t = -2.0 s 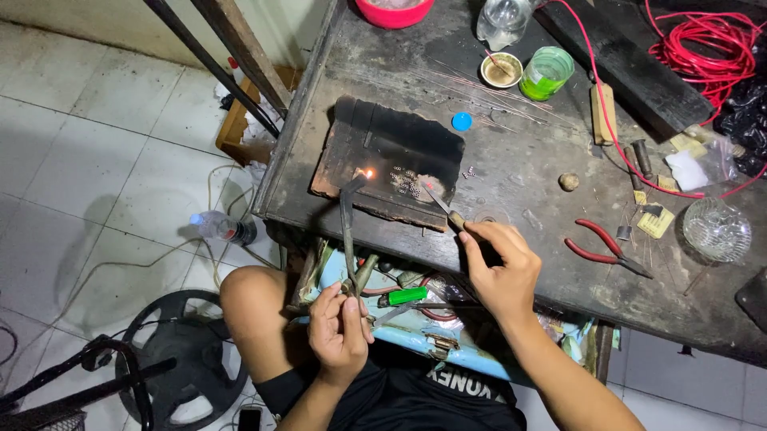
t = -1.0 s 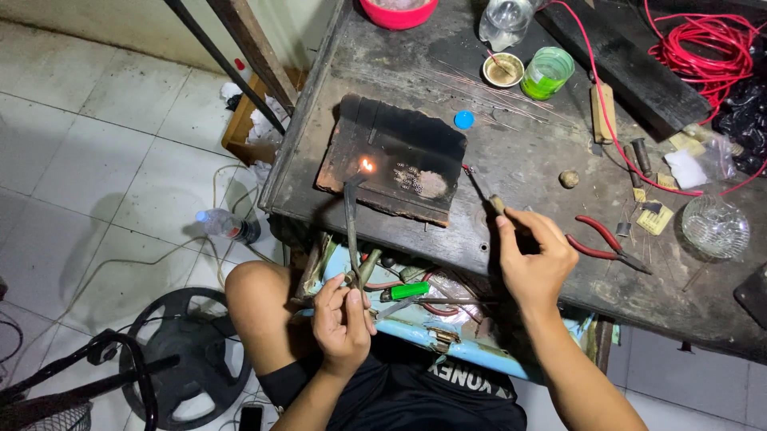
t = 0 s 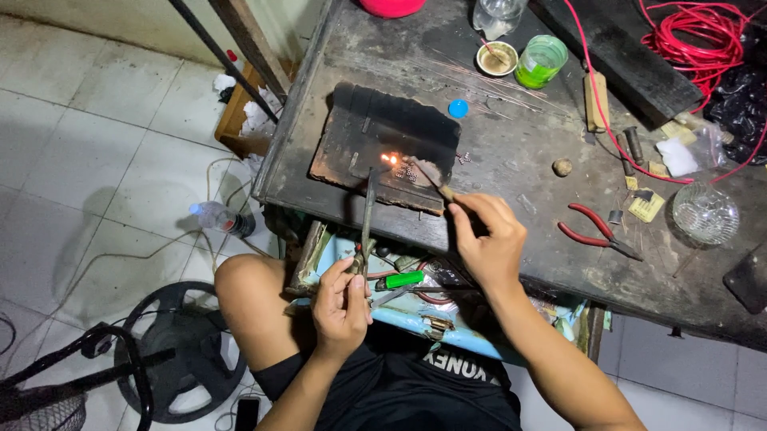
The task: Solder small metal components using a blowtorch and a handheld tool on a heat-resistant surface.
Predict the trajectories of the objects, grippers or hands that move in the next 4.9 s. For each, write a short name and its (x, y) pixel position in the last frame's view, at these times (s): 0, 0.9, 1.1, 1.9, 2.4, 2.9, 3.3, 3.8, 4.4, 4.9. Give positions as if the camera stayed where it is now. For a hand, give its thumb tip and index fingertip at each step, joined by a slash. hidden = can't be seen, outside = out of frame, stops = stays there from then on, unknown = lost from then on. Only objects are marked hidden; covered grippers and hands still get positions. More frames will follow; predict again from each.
metal blowtorch: (366, 236) (376, 236) (376, 233) (379, 234) (370, 246) (382, 252) stops
wooden-handled tweezers: (442, 188) (457, 181) (466, 195) (464, 187) (457, 179) stops
left hand: (358, 282)/(354, 260) (363, 284)/(361, 259) (362, 282)/(360, 260) (364, 284)/(361, 262) (363, 298)/(357, 277) (374, 303)/(369, 282) stops
right hand: (455, 204)/(456, 202) (473, 199)/(474, 195) (486, 208)/(484, 206) (481, 202)/(480, 200) (476, 195)/(476, 192) stops

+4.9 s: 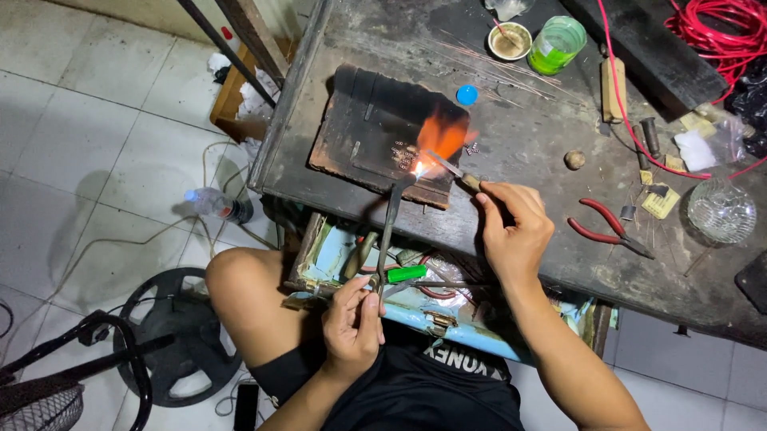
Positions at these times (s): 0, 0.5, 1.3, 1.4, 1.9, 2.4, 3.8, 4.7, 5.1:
metal blowtorch: (385, 247) (387, 244) (389, 242) (390, 241) (389, 242) (390, 241) (390, 240) (389, 239) (362, 231)
left hand: (372, 301)/(369, 279) (375, 299)/(370, 276) (377, 294)/(373, 271) (377, 294)/(375, 272) (377, 293)/(374, 270) (377, 293)/(375, 271) (377, 292)/(375, 270) (376, 291)/(374, 269) (356, 281)/(351, 262)

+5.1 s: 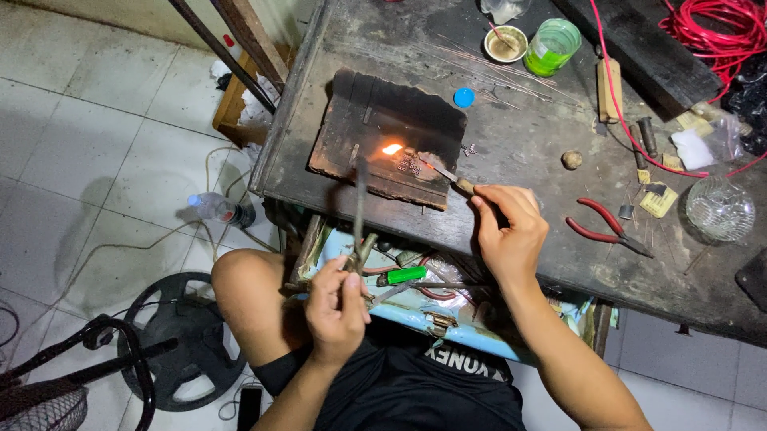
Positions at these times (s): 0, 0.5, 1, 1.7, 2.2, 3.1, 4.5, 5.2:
metal blowtorch: (358, 231) (348, 223) stops
left hand: (353, 281)/(348, 262) (345, 273)/(337, 253) stops

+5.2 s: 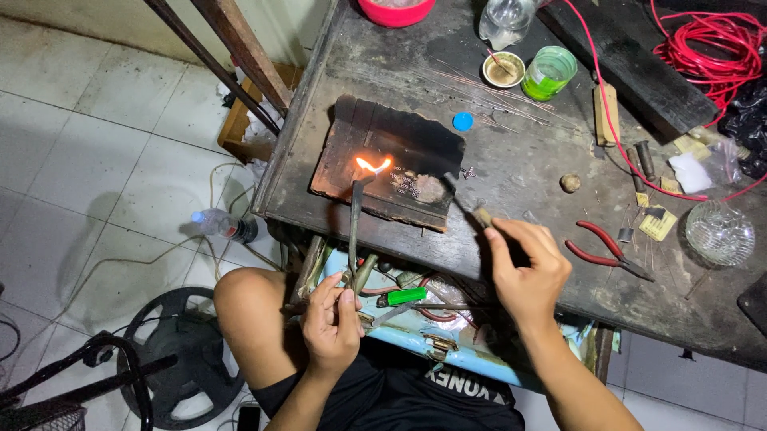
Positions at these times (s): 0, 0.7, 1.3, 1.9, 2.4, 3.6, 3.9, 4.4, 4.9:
metal blowtorch: (352, 247) (359, 250) (367, 250) (369, 253) (374, 266) (379, 277) (385, 275) stops
wooden-handled tweezers: (476, 211) (465, 213) (458, 218) (461, 206) (470, 210) (463, 205) stops
left hand: (347, 296)/(341, 275) (349, 300)/(345, 279) (353, 301)/(350, 278) (360, 310)/(355, 288) (369, 323)/(362, 298) (374, 334)/(367, 312) stops
right hand: (492, 228)/(494, 223) (483, 232)/(483, 228) (473, 231)/(473, 228) (477, 222)/(476, 220) (489, 224)/(488, 222) (479, 219)/(479, 214) stops

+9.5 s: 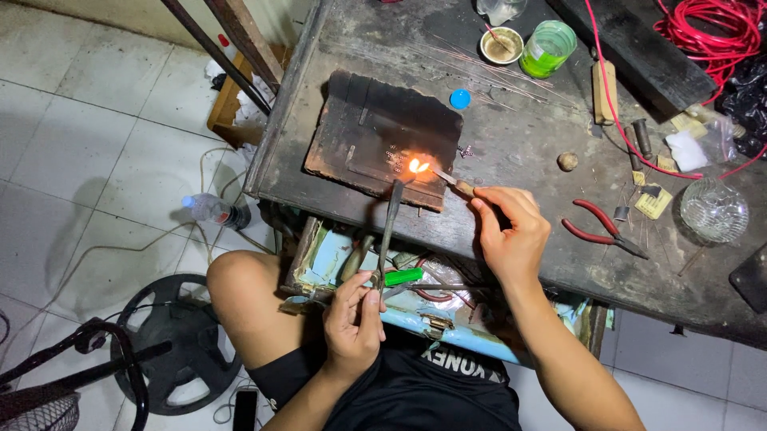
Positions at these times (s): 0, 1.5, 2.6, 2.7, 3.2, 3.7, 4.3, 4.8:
metal blowtorch: (386, 243) (355, 230) stops
left hand: (373, 297)/(369, 273) (352, 281)/(345, 261) stops
right hand: (477, 198)/(475, 195) (486, 197)/(483, 194) (490, 199)/(486, 196) (489, 198)/(485, 195) (493, 199)/(489, 196) (491, 200)/(489, 196) (490, 202)/(489, 198) (466, 212)/(467, 206)

